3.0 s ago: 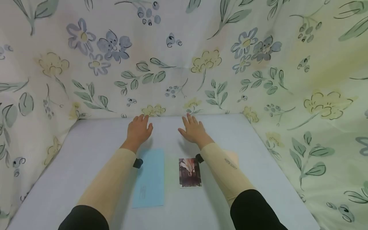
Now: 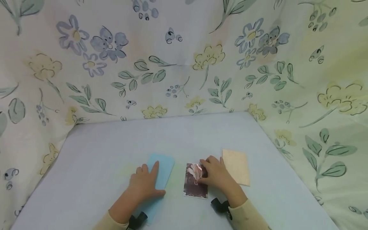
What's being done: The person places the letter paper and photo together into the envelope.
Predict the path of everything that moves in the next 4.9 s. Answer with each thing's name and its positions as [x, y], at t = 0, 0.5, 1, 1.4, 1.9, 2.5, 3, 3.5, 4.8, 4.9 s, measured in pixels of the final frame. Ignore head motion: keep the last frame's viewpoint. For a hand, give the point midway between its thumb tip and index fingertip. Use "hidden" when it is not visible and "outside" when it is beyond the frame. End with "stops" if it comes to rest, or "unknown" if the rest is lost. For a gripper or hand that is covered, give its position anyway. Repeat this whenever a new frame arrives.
light blue envelope: [153, 185] [149, 187] [146, 186] [147, 185] [146, 181] [151, 179] [153, 179] [154, 178] [156, 180] [157, 180]
photo: [196, 180] [196, 185] [196, 188] [199, 183] [200, 177] [201, 168] [199, 168] [198, 168] [192, 173] [191, 173]
left hand: [160, 179] [154, 186] [156, 183] [156, 181] [155, 178] [158, 179] [161, 179] [162, 179] [166, 181] [167, 181]
right hand: [199, 172] [203, 176] [205, 177] [210, 174] [212, 171] [215, 167] [213, 168] [211, 168] [206, 170] [205, 172]

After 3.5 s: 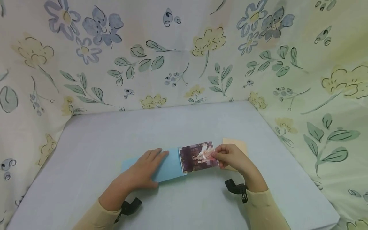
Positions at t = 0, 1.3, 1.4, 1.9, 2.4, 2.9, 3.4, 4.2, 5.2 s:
light blue envelope: [154, 168] [157, 170] [158, 170] [163, 173] stops
photo: [198, 157] [193, 162] [192, 163] [193, 168] [193, 169] [192, 170] [189, 168] [188, 169] hidden
left hand: [162, 169] [166, 170] [167, 171] [171, 174] stops
right hand: [212, 157] [207, 160] [206, 162] [205, 170] [200, 174] [196, 176] [198, 170] [195, 171] [190, 174]

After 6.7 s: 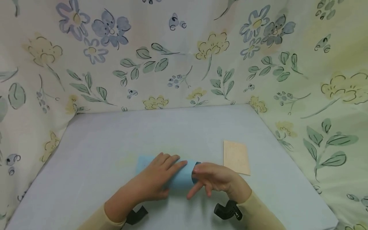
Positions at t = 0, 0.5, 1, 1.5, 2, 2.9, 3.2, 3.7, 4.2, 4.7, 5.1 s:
light blue envelope: [168, 174] [162, 169] [157, 168] [154, 167] [152, 164] [150, 163] [151, 163] [150, 163] [151, 163] [155, 163] [156, 163]
folded cream letter paper: [236, 157] [236, 157] [236, 157] [236, 157] [236, 157] [233, 155] [228, 154] [216, 148] [206, 155] [203, 159] [201, 159]
left hand: [177, 178] [171, 170] [165, 169] [164, 169] [161, 166] [160, 165] [160, 165] [160, 164] [162, 164] [164, 166] [166, 165]
right hand: [190, 174] [201, 157] [203, 155] [212, 153] [231, 153] [239, 158] [235, 150] [223, 148] [216, 157] [211, 158] [210, 158]

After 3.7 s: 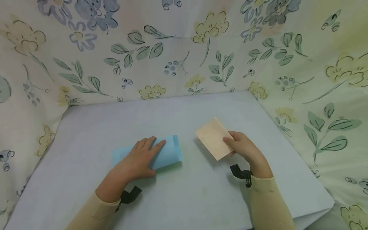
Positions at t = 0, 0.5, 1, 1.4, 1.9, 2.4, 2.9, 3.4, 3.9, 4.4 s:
light blue envelope: [148, 155] [150, 156] [153, 155] [154, 156] [155, 155] [157, 156] [158, 157] [159, 157] stops
folded cream letter paper: [216, 139] [206, 146] [203, 151] [200, 151] [201, 149] [203, 151] [203, 152] [202, 152] [203, 153] [198, 155]
left hand: [158, 156] [160, 156] [163, 158] stops
right hand: [223, 138] [216, 147] [210, 149] [210, 148] [211, 145] [213, 148] [213, 149] [212, 149] [211, 149] [208, 152]

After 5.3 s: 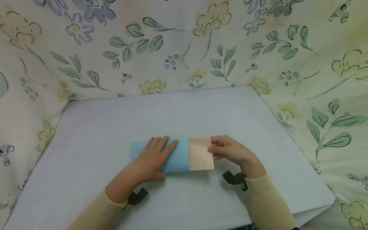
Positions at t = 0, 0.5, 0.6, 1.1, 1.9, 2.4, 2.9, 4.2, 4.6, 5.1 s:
left hand: [170, 158] [171, 159] [171, 159] [171, 159] [170, 158] [171, 158] [172, 158] [174, 160] [175, 160] [179, 161]
right hand: [205, 148] [201, 152] [201, 152] [201, 148] [198, 149] [201, 153] [200, 152] [196, 155] [195, 155] [192, 158]

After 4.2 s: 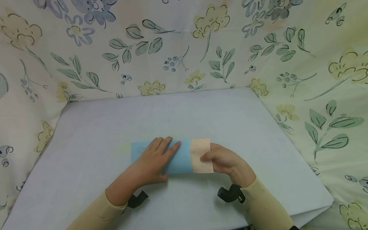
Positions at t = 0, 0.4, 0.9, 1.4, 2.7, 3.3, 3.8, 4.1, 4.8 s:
folded cream letter paper: [195, 156] [197, 157] [198, 159] [205, 153] [199, 150] stops
left hand: [173, 160] [174, 161] [177, 162] [175, 158] [171, 155] stops
right hand: [194, 156] [194, 156] [191, 158] [200, 153] [199, 154] [200, 152] stops

